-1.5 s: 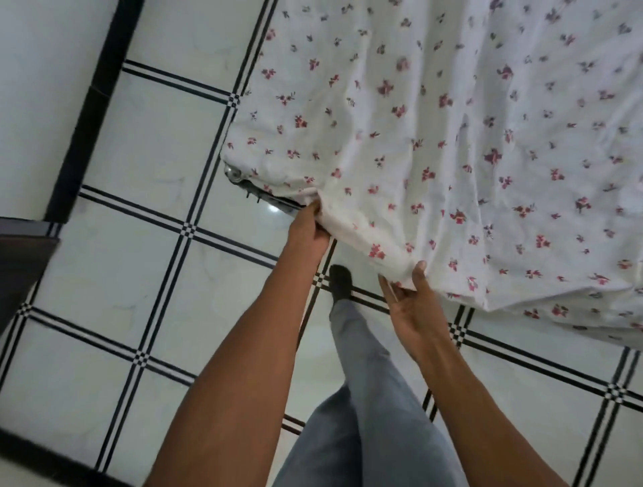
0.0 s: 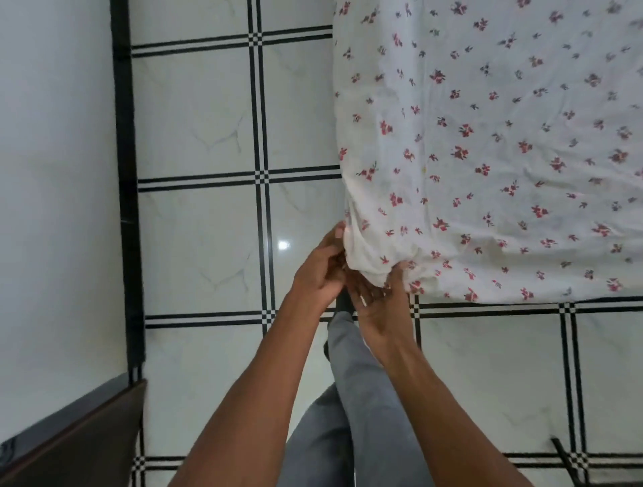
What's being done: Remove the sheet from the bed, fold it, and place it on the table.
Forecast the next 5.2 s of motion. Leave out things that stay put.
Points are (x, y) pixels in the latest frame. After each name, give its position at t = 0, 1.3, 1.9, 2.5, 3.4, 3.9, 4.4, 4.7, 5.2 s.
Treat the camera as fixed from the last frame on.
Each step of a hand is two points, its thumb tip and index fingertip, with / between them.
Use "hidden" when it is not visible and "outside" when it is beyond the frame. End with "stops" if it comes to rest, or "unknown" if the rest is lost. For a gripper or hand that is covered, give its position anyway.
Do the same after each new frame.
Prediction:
white floral bedsheet with pink trim: (492, 141) (403, 87) (413, 12) outside outside outside outside outside outside
left hand: (350, 240)/(355, 227) (239, 179)/(248, 184) (284, 41)/(293, 60) outside outside outside outside outside outside
right hand: (397, 263)/(374, 262) (280, 162)/(286, 164) (288, 69)/(275, 94) outside/(294, 19) outside outside outside outside outside

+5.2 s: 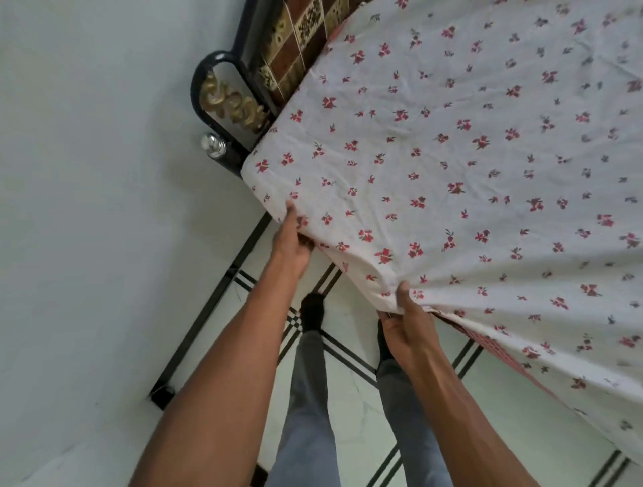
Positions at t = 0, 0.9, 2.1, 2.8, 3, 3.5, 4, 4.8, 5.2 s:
white floral bedsheet with pink trim: (472, 176) (518, 166) outside outside outside outside outside outside outside
left hand: (297, 202)/(304, 208) (309, 124)/(303, 121) outside outside outside outside outside outside outside
right hand: (398, 285)/(394, 282) (372, 232)/(377, 232) outside outside outside outside outside outside outside

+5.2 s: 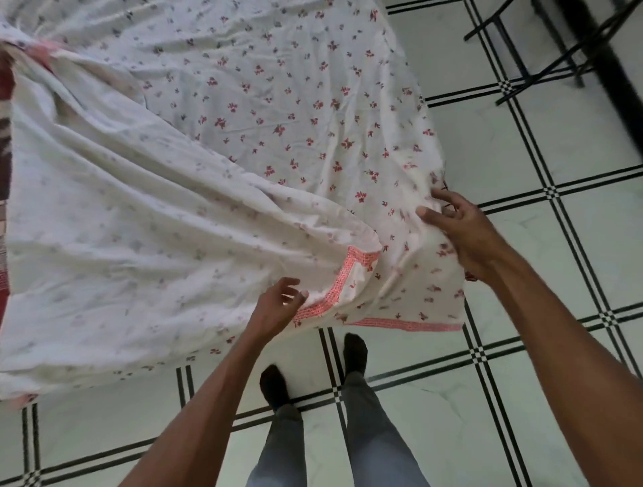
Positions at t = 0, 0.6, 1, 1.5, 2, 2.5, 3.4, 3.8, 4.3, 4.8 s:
white floral bedsheet with pink trim: (216, 181) (179, 188) (182, 176) (190, 176) (154, 175) (106, 200) (199, 82) stops
left hand: (306, 288)/(300, 280) (308, 281)/(320, 279) (291, 270)/(291, 271) (264, 250)/(274, 252) (153, 230)/(171, 237) outside (58, 292)/(95, 299) (282, 308)/(293, 316) (587, 267)/(559, 246) outside/(640, 69)
right hand: (414, 218)/(424, 197) (364, 248)/(376, 244) (321, 226)/(325, 228) (314, 213)/(313, 224) (222, 217)/(248, 201) (60, 275)/(84, 242) (155, 294)/(178, 282) (430, 341)/(426, 334) outside outside

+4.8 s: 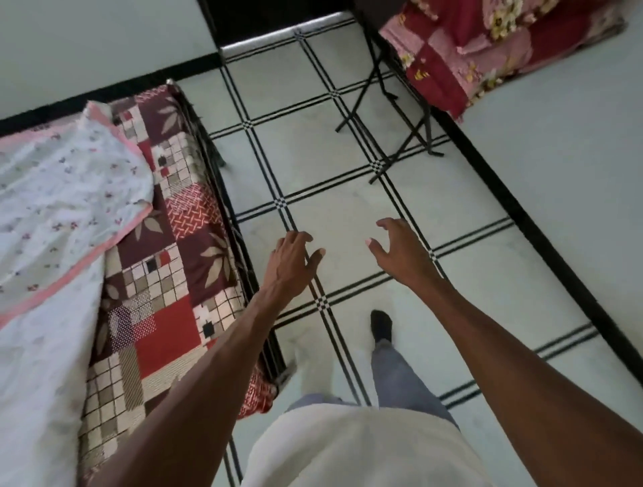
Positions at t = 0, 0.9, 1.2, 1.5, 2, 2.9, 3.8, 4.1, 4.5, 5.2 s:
white floral bedsheet with pink trim: (60, 246) (60, 246) (60, 246) (60, 246) (60, 246) (60, 246) (46, 262) (64, 260) (68, 249) (90, 271)
left hand: (322, 251)/(310, 243) (207, 55)/(204, 63) (152, 8)/(150, 17) outside/(76, 2) outside outside outside outside (33, 144)/(52, 149) (89, 145)/(119, 143)
right hand: (370, 241)/(379, 227) (236, 31)/(241, 30) outside outside outside outside outside outside outside outside

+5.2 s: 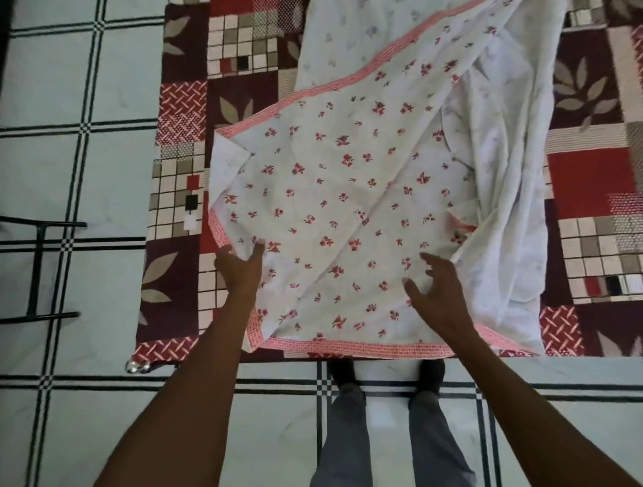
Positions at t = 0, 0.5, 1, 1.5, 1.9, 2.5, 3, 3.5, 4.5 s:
white floral bedsheet with pink trim: (387, 181) (406, 185) (404, 179) (414, 163) (405, 181) (479, 172) (472, 161) (452, 173) (497, 94)
left hand: (262, 240)/(231, 246) (296, 234)/(295, 231) (370, 291)/(363, 277) (354, 304)/(335, 295) (326, 306)/(302, 307) (533, 333)/(550, 303) (540, 344)/(542, 302) (450, 298)/(398, 288) (484, 178)/(496, 177)
right hand: (404, 281)/(421, 255) (407, 264)/(412, 257) (435, 252)/(431, 239) (517, 290)/(539, 288) (487, 307)/(501, 269) (583, 262)/(531, 269) (537, 271)/(527, 260) (523, 299)/(537, 285) outside/(606, 179)

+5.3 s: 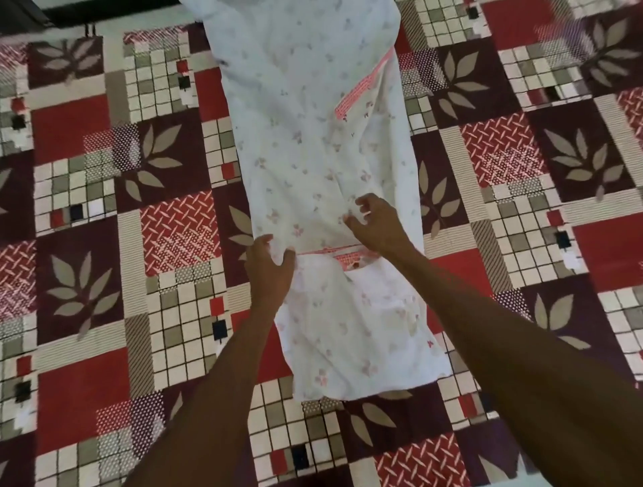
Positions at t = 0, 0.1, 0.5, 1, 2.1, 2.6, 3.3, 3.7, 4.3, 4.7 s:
white floral bedsheet with pink trim: (330, 196) (333, 197) (346, 191) (346, 187) (351, 191) (354, 197) (363, 245) (368, 176) (338, 135) (341, 185)
left hand: (290, 251)/(275, 241) (290, 240)/(269, 233) (304, 215)/(284, 209) (303, 220)/(288, 223) (303, 233)/(288, 226) (321, 283)/(305, 287) (344, 385)/(343, 379) (286, 251)/(293, 256) (306, 201)/(277, 208) (319, 272)/(302, 267)
right hand: (343, 217)/(357, 205) (329, 217)/(346, 205) (387, 198)/(386, 204) (376, 195)/(383, 197) (395, 163)/(396, 169) (429, 250)/(419, 263) (416, 354)/(415, 345) (457, 226)/(446, 233) (373, 178)/(413, 168) (385, 250)/(394, 246)

